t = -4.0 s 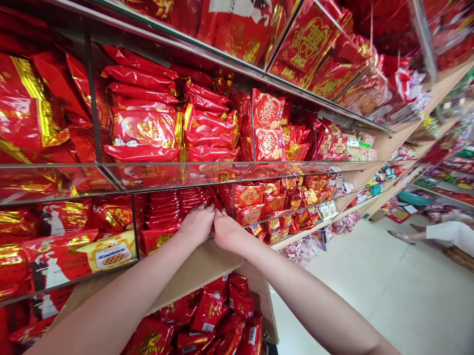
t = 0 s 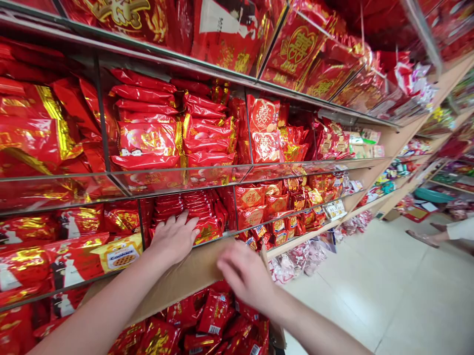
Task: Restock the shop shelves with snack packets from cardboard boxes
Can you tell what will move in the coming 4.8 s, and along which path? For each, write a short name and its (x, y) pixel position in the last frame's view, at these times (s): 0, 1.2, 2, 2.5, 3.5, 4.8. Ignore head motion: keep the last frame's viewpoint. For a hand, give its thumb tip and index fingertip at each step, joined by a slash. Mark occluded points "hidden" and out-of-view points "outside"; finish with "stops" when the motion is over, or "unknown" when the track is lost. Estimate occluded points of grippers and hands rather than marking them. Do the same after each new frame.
small red and gold snack packet: hidden outside outside (211, 318) (194, 300) hidden
left hand: (197, 227)/(196, 219) outside/(211, 338) (197, 324)/(204, 336) (199, 327)/(208, 311) (190, 307)/(189, 293) (144, 311)/(152, 295)
right hand: (216, 250)/(212, 247) outside/(249, 324) (238, 311)/(243, 337) outside (200, 320)/(203, 303) (177, 186)/(180, 182)

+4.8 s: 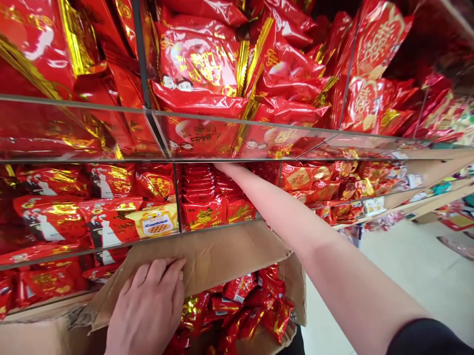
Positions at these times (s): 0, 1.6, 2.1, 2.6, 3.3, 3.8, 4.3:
small red and gold snack packet: hidden hidden hidden (205, 288) (229, 335) (226, 343) (240, 325)
right hand: (205, 151)/(208, 147) (213, 161)/(213, 157) (221, 328)/(213, 286) (211, 284)/(214, 278) (248, 296)/(247, 312) (232, 321)/(228, 343) (280, 268)/(257, 288)

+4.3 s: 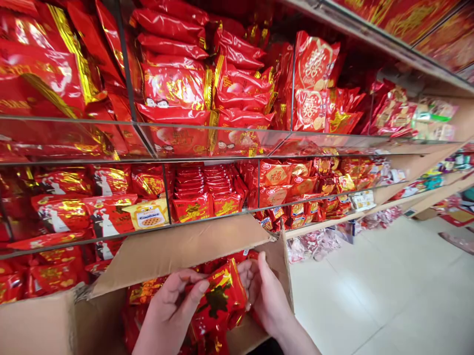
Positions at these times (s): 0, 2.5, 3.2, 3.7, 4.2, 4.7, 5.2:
small red and gold snack packet: hidden hidden hidden hidden (211, 296) (215, 291) (222, 295)
right hand: (257, 253)/(237, 272) (197, 153)/(198, 149) (195, 150)/(194, 146) (206, 267)/(195, 262) (227, 291)/(222, 297) (233, 269)/(224, 276) (227, 278)/(231, 281)

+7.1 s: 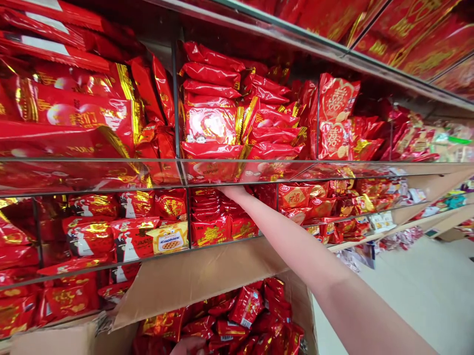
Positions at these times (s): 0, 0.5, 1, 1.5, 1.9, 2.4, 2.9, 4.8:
small red and gold snack packet: hidden hidden hidden (238, 337) (242, 338) outside (238, 324) hidden

